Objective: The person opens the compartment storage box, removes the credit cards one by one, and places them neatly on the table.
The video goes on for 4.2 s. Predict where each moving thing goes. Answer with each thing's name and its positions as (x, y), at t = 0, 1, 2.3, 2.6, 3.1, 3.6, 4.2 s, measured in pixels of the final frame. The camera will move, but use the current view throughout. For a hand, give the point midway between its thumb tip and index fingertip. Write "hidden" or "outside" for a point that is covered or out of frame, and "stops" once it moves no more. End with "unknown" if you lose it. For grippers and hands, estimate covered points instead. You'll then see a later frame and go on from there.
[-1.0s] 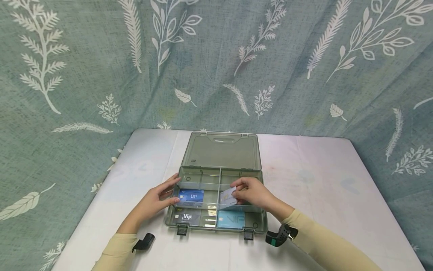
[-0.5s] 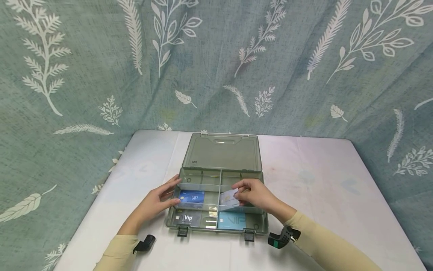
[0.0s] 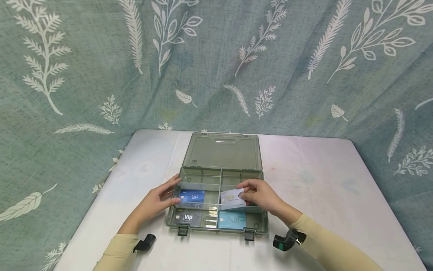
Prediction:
white VIP card: (233, 199) (246, 193) (275, 184) (282, 182) stops
right hand: (231, 191) (246, 187) (275, 179) (282, 177) (285, 178) (283, 179) (282, 180)

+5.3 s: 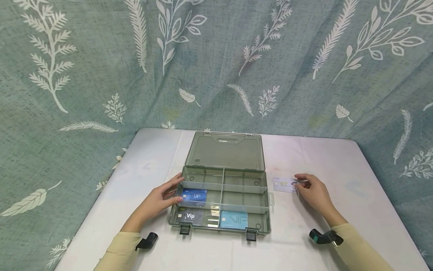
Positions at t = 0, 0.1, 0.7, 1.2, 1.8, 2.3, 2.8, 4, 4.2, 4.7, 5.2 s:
right hand: (288, 181) (288, 181) (281, 182) (269, 189) (255, 198) (247, 207) (242, 215) (239, 215) (240, 214) (240, 213) (239, 209)

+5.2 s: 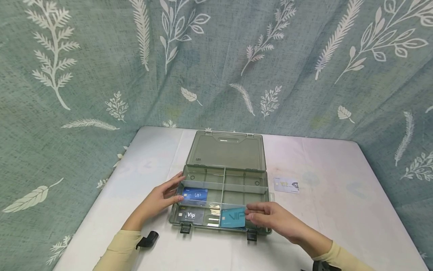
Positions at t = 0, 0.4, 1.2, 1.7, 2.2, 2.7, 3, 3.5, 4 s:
teal VIP card: (233, 217) (231, 216) (227, 215) (227, 215) (228, 216) (230, 217) (232, 217) (237, 216) (249, 212)
right hand: (240, 209) (237, 206) (229, 204) (222, 207) (220, 209) (224, 210) (226, 210) (234, 209) (246, 204)

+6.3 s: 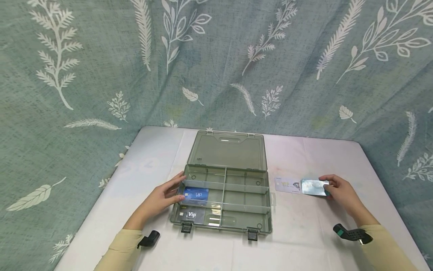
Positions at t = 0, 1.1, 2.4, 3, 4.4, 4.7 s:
right hand: (313, 181) (312, 183) (289, 187) (270, 192) (231, 192) (220, 190)

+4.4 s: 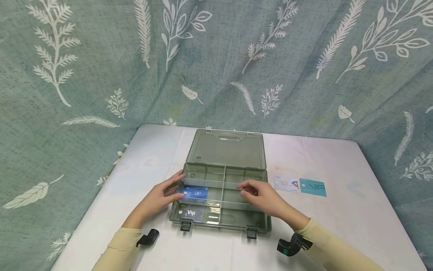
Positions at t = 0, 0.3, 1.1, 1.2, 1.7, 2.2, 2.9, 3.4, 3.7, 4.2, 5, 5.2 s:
right hand: (230, 191) (219, 189) (198, 186) (196, 186) (194, 187) (192, 188) (196, 184) (193, 181) (191, 179) (188, 180) (183, 185) (184, 185)

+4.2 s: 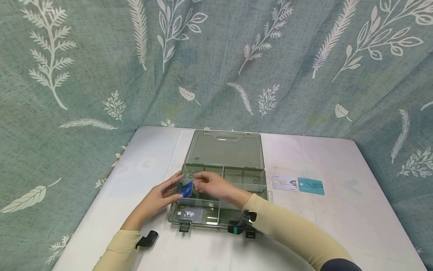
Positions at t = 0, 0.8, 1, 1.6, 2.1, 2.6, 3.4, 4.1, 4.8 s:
dark blue VIP card: (187, 189) (188, 190) (189, 190) (189, 190) (194, 190) (202, 190) (216, 188) (228, 189) (243, 189)
right hand: (186, 181) (181, 186) (182, 186) (184, 187) (190, 186) (198, 185) (215, 183) (227, 184) (242, 184)

